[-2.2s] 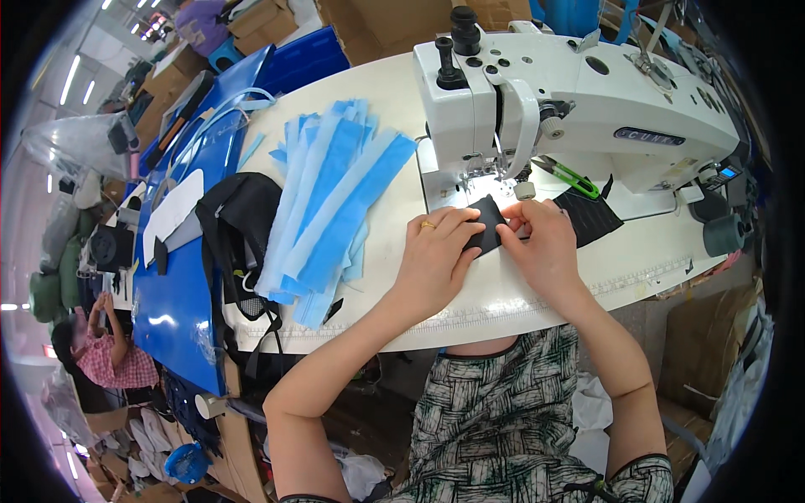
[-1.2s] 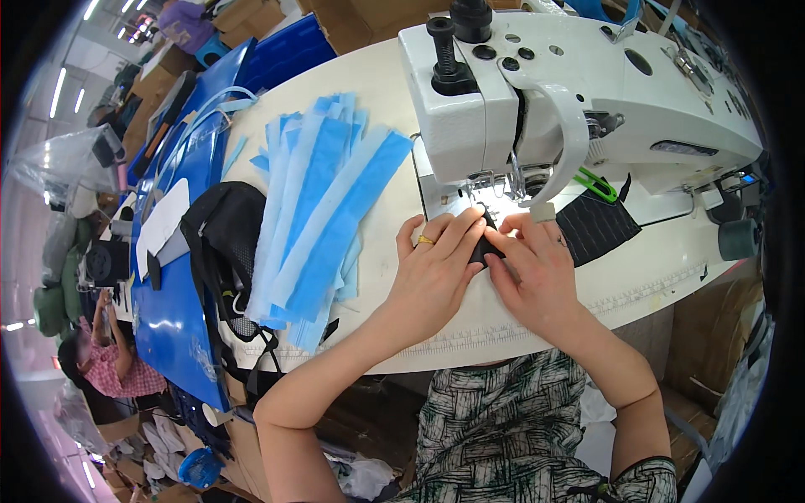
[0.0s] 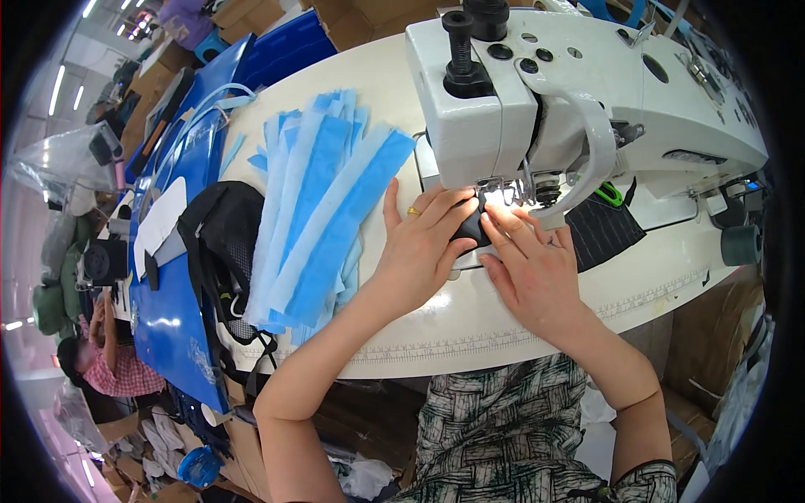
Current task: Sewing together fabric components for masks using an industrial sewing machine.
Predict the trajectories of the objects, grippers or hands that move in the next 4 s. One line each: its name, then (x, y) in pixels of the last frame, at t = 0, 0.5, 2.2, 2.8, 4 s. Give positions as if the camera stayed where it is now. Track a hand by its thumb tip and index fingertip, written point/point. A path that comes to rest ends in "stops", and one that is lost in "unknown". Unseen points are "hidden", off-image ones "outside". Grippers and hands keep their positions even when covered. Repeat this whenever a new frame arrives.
small black fabric piece: (470, 226) (472, 224) (446, 193) (444, 192) (450, 241)
left hand: (469, 244)/(469, 207) (465, 240)/(469, 204) (449, 220)/(458, 189) (442, 217)/(450, 192) (435, 227)/(440, 225)
right hand: (491, 259)/(491, 220) (497, 257)/(496, 224) (499, 254)/(498, 230) (503, 250)/(503, 235) (506, 250)/(504, 229)

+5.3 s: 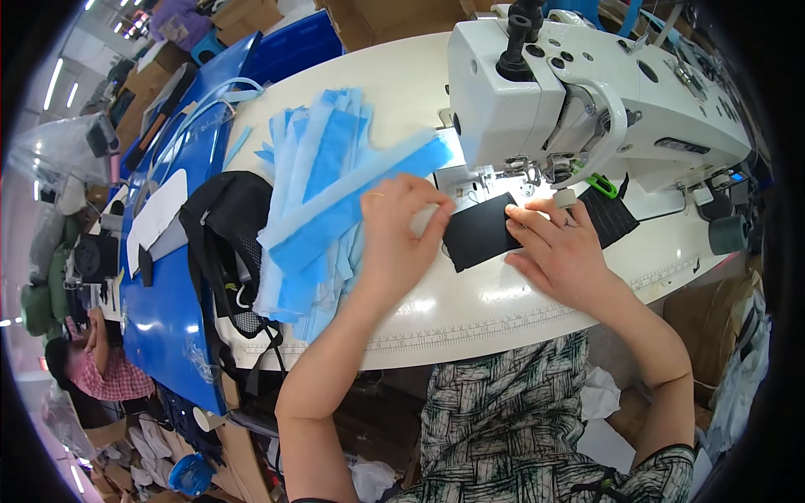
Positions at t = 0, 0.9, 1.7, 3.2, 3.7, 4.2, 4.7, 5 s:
small black fabric piece: (482, 231) (491, 209) (485, 203) (478, 226) (473, 290) (462, 228) (499, 229) (500, 221)
left hand: (438, 210)/(437, 204) (466, 246)/(472, 210) (463, 238)/(468, 208) (474, 270)/(463, 241) (478, 283)/(471, 264) (430, 211)/(434, 197) (481, 254)/(489, 222) (490, 261)/(490, 221)
right hand: (514, 263)/(515, 225) (681, 207)/(685, 201) (702, 182)/(720, 161) (516, 264)/(505, 255) (510, 272)/(499, 266) (504, 266)/(491, 249) (515, 228)/(525, 202) (513, 230)/(535, 209)

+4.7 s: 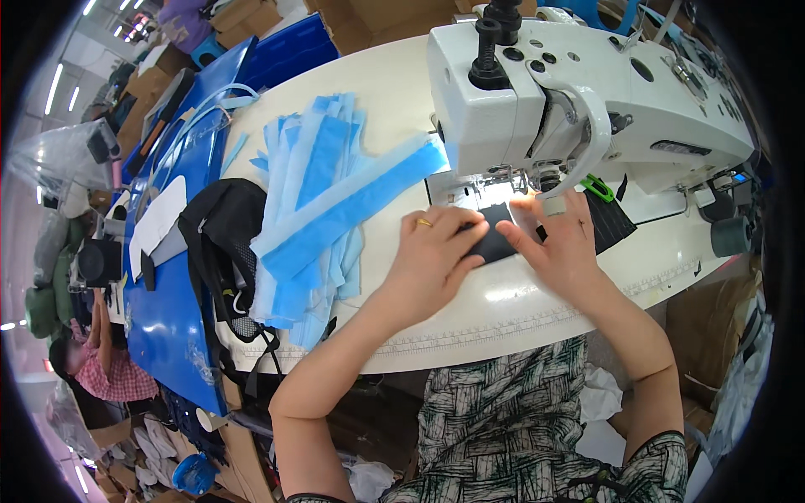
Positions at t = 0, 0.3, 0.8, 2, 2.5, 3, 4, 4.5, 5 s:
small black fabric piece: (492, 234) (493, 226) (500, 232) (475, 236) (467, 223) (468, 220) (464, 216) (457, 200) (450, 190)
left hand: (474, 260)/(482, 227) (483, 266)/(483, 226) (489, 273)/(489, 236) (473, 269)/(476, 217) (457, 237)/(468, 202) (459, 236)/(474, 206) (441, 231)/(452, 213) (450, 230)/(465, 217) (461, 224)/(467, 205)
right hand: (509, 233)/(519, 207) (506, 235)/(529, 213) (509, 232)/(526, 225) (499, 255)/(496, 225) (496, 247)/(493, 215) (495, 243)/(493, 214) (473, 233)/(473, 226) (489, 231)/(482, 217) (500, 231)/(491, 207)

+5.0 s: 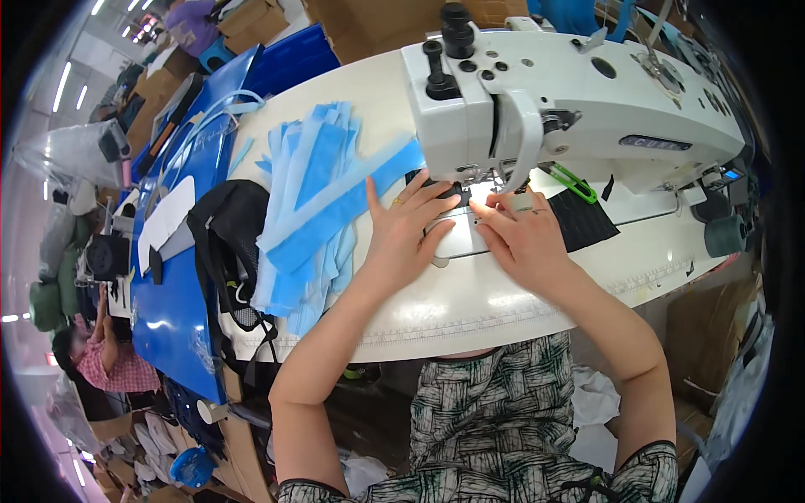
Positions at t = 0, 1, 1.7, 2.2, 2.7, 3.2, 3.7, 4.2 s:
small black fabric piece: (440, 192) hidden (400, 188) (399, 195) (456, 241) (605, 208) stops
light blue fabric strip: (342, 206) (342, 206) (342, 206) (342, 206) (342, 206) (336, 198) (290, 172) (352, 297)
right hand: (485, 231)/(477, 208) (493, 229)/(483, 206) (492, 232)/(486, 210) (491, 232)/(486, 210) (488, 248)/(481, 218) (647, 231)/(645, 199) (556, 296)/(553, 278) (443, 324)/(443, 290)

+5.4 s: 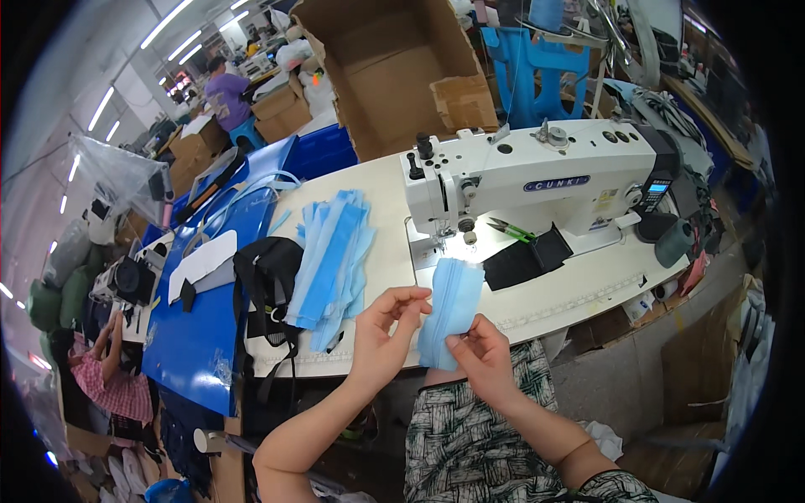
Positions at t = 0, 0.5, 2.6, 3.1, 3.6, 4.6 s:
left hand: (422, 308)/(422, 298) (437, 321)/(426, 314) (438, 280)/(440, 273) (438, 282)/(443, 266) (438, 276)/(443, 261) (440, 273)/(445, 265)
right hand: (449, 339)/(448, 330) (448, 346)/(455, 321) (467, 372)/(464, 377) (465, 375)/(458, 380) stops

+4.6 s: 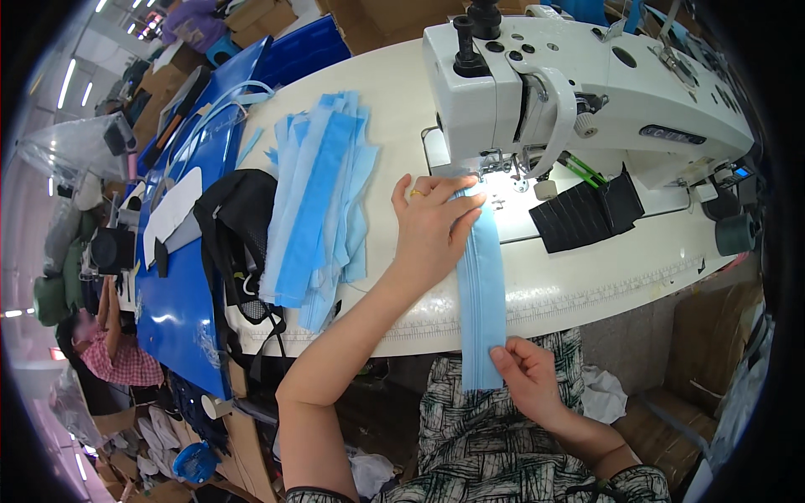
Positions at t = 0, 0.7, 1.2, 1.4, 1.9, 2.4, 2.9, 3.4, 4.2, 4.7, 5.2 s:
light blue fabric strip: (482, 289) (475, 283) (472, 278) (473, 277) (452, 285) (441, 278) (435, 273) (437, 269) (469, 276) (480, 275) (478, 273)
left hand: (473, 213)/(480, 201) (472, 213)/(481, 207) (469, 214)/(478, 206) (471, 222)/(474, 212) (453, 220)/(459, 208) (439, 215)/(449, 204) (436, 215)/(445, 204) (437, 214)/(445, 203) (465, 267)/(475, 241) (483, 285)/(495, 262) (476, 241)/(481, 222)
right hand: (494, 350)/(491, 364) (488, 360)/(478, 362) (485, 359)/(475, 364) (482, 359)/(473, 363) (715, 196)/(728, 185) (707, 187)/(718, 170) (713, 183)/(726, 176) (714, 188)/(726, 172) (536, 349)/(544, 321) (507, 363)/(498, 356) (506, 367)/(495, 362)

